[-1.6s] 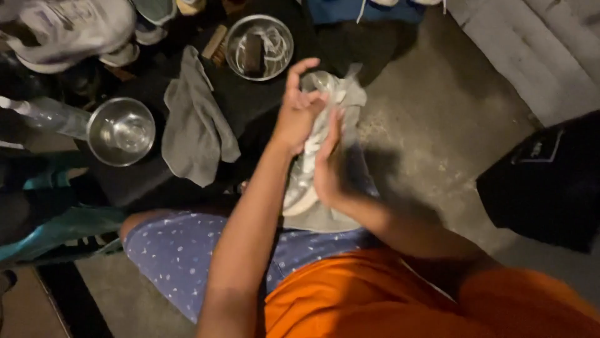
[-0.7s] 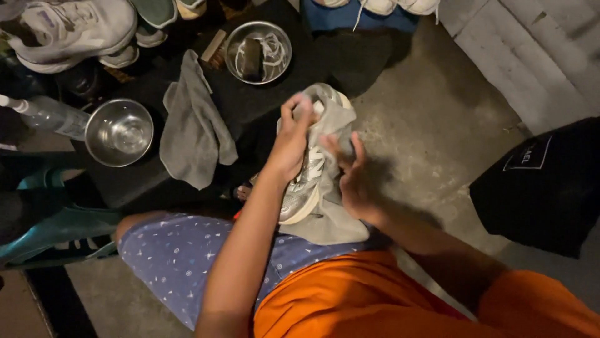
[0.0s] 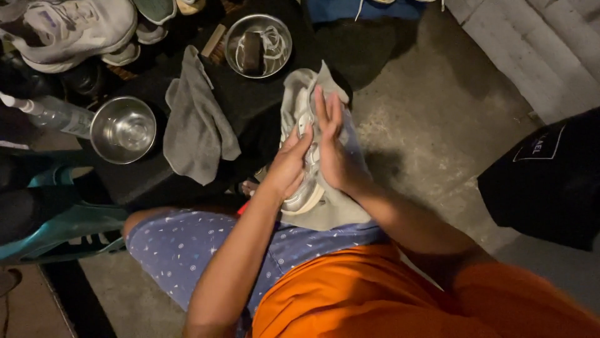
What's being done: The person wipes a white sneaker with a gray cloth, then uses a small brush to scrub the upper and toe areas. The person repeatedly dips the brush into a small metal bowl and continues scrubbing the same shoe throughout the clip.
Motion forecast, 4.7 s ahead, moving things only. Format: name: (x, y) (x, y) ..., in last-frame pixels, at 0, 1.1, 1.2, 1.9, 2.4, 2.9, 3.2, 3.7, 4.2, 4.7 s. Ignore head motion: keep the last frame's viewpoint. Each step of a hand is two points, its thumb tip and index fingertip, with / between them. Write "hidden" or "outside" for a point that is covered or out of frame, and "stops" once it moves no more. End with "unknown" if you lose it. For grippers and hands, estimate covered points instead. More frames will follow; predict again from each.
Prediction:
white and gray unlaced sneaker: (307, 146) (297, 142) (299, 141) (293, 133) (298, 142) (307, 141) (315, 148) (304, 155) (302, 155) (296, 159)
light gray cloth: (333, 174) (323, 186) (328, 175) (322, 197) (319, 212) (327, 207) (327, 210) (328, 206) (334, 194) (344, 134)
left hand: (310, 126)/(307, 116) (304, 147)/(297, 151) (300, 142)/(302, 147) (299, 138)/(302, 135) (286, 124)/(294, 115) (311, 120)/(309, 144) (305, 125)/(304, 148) (289, 138)/(286, 162) (308, 142)/(278, 158) (344, 163)/(311, 167)
right hand: (336, 125)/(338, 92) (338, 156)/(348, 127) (360, 145)/(369, 115) (297, 152)/(308, 114) (327, 192)/(331, 159) (332, 170)/(345, 126) (332, 205)/(345, 171) (332, 197)/(353, 166) (340, 177)/(348, 150) (339, 176)/(359, 129)

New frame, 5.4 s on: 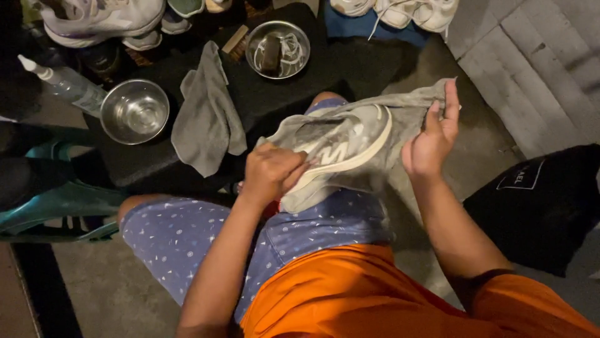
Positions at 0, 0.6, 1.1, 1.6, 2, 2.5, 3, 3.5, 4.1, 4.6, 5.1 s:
white and gray unlaced sneaker: (330, 148) (333, 139) (322, 140) (277, 140) (212, 135) (233, 141) (211, 185) (158, 150) (191, 163) (190, 150) (162, 164)
light gray cloth: (398, 127) (399, 116) (372, 129) (404, 94) (250, 141) (298, 126) (299, 132) (247, 161) (236, 99) (233, 98) (225, 129)
left hand: (311, 162)/(306, 159) (319, 150)/(307, 119) (301, 150)/(318, 130) (251, 161)/(216, 148) (276, 188)/(225, 174) (244, 187)/(169, 140) (218, 182)/(174, 154) (198, 175)/(143, 166) (260, 247)/(207, 163) (224, 186)/(187, 154) (183, 247)/(169, 166)
right hand: (430, 102)/(448, 81) (445, 120)/(435, 77) (428, 127)/(413, 98) (422, 130)/(504, 66) (241, 160)/(246, 85) (291, 126)/(299, 72) (262, 103)/(265, 80) (230, 172)/(221, 120) (226, 152)/(221, 97) (242, 133)/(240, 101) (222, 160)/(206, 160)

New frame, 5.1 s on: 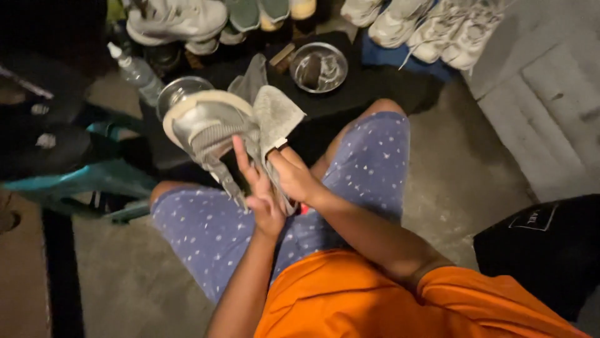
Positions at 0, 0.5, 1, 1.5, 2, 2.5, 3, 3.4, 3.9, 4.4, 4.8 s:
white and gray unlaced sneaker: (223, 141) (213, 127) (209, 135) (211, 139) (228, 138) (222, 140) (236, 133) (236, 139) (247, 141) (221, 130) (208, 122)
light gray cloth: (275, 122) (271, 138) (269, 156) (273, 158) (262, 137) (260, 144) (273, 135) (275, 131) (287, 127) (281, 159) (281, 176)
left hand: (240, 207)/(232, 141) (223, 189)/(214, 127) (259, 151)/(207, 136) (256, 147)/(206, 134) (243, 159)/(231, 122) (228, 177)/(214, 133) (233, 181)/(232, 127) (233, 194)/(233, 132) (232, 198)/(235, 135) (186, 194)/(199, 126) (147, 200)/(168, 113)
right hand: (268, 149)/(254, 147) (265, 172)/(259, 172) (303, 153)/(283, 122) (331, 110)/(323, 88) (267, 147)/(254, 106) (253, 159)/(252, 118) (273, 124)/(274, 89) (276, 132)/(280, 93) (292, 130)/(296, 89) (262, 185)/(252, 146) (279, 173)/(276, 144)

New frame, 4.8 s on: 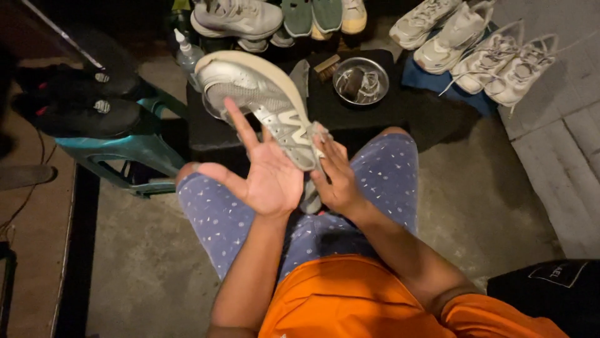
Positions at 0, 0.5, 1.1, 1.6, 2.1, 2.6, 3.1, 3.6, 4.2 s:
white and gray unlaced sneaker: (262, 111) (293, 116) (290, 140) (310, 166) (312, 139) (315, 146) (356, 142) (355, 170) (342, 145)
light gray cloth: (316, 174) (318, 190) (325, 125) (319, 134) (332, 92) (382, 84) (469, 76) (386, 120) (345, 128)
left hand: (201, 169)/(229, 96) (286, 145)/(260, 111) (284, 135)/(239, 76) (293, 201)/(316, 132) (300, 172)/(282, 109) (312, 167)/(284, 117) (344, 153)/(318, 119) (372, 170)/(337, 127) (368, 160)/(330, 108)
right hand: (314, 171)/(317, 143) (344, 146)/(341, 126) (342, 139)/(334, 129) (344, 136)/(331, 127) (355, 94)/(347, 87) (422, 65)/(415, 57) (547, 3)/outside (365, 127)/(413, 96) (349, 135)/(369, 98)

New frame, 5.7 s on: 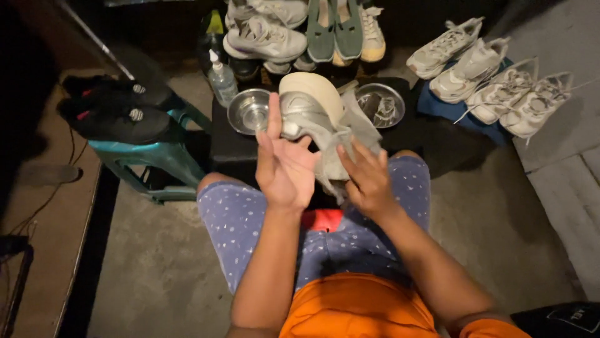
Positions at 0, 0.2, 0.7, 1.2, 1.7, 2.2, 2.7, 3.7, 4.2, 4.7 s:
white and gray unlaced sneaker: (314, 117) (308, 127) (287, 115) (272, 124) (279, 131) (286, 133) (289, 133) (301, 139) (313, 154) (317, 160)
light gray cloth: (345, 146) (355, 168) (349, 162) (378, 125) (394, 197) (377, 196) (399, 182) (385, 195) stops
left hand: (259, 135)/(272, 94) (222, 139)/(254, 100) (201, 147)/(230, 91) (189, 159)/(210, 101) (195, 164)/(221, 103) (198, 165)/(224, 104) (199, 165)/(226, 104) (209, 158)/(236, 100) (281, 125)/(262, 107) (315, 172)/(306, 141)
right hand: (347, 174)/(339, 150) (348, 183)/(339, 170) (358, 160)/(346, 134) (405, 128)/(385, 140) (469, 210)/(447, 217) (386, 179)/(390, 165) (451, 152)/(473, 150) (372, 199)/(374, 175) (341, 181)/(375, 140) (351, 174)/(382, 145)

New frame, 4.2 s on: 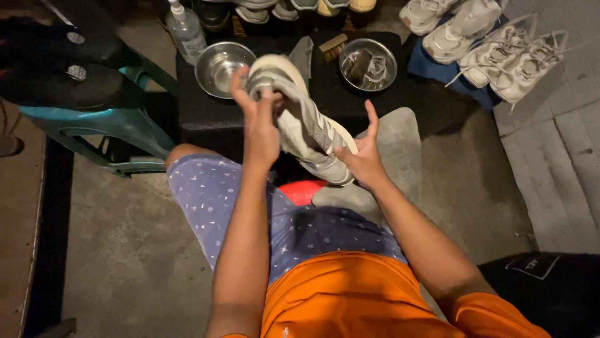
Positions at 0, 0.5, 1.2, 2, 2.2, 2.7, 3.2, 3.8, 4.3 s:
white and gray unlaced sneaker: (302, 122) (305, 127) (301, 135) (307, 132) (307, 134) (308, 145) (327, 151) (373, 159) (373, 163)
left hand: (265, 86)/(241, 63) (305, 142)/(294, 106) (329, 138)/(319, 135) (286, 119)/(282, 136) (311, 135)/(285, 123) (318, 138)/(338, 129) (329, 123)/(342, 108) (363, 126)/(372, 114) (361, 133)/(369, 119)
right hand: (332, 151)/(370, 106) (342, 143)/(376, 110) (339, 136)/(371, 111) (342, 132)/(375, 111) (341, 133)/(376, 113) (340, 137)/(367, 113) (357, 139)/(374, 98) (394, 152)/(409, 113) (405, 153)/(422, 117)

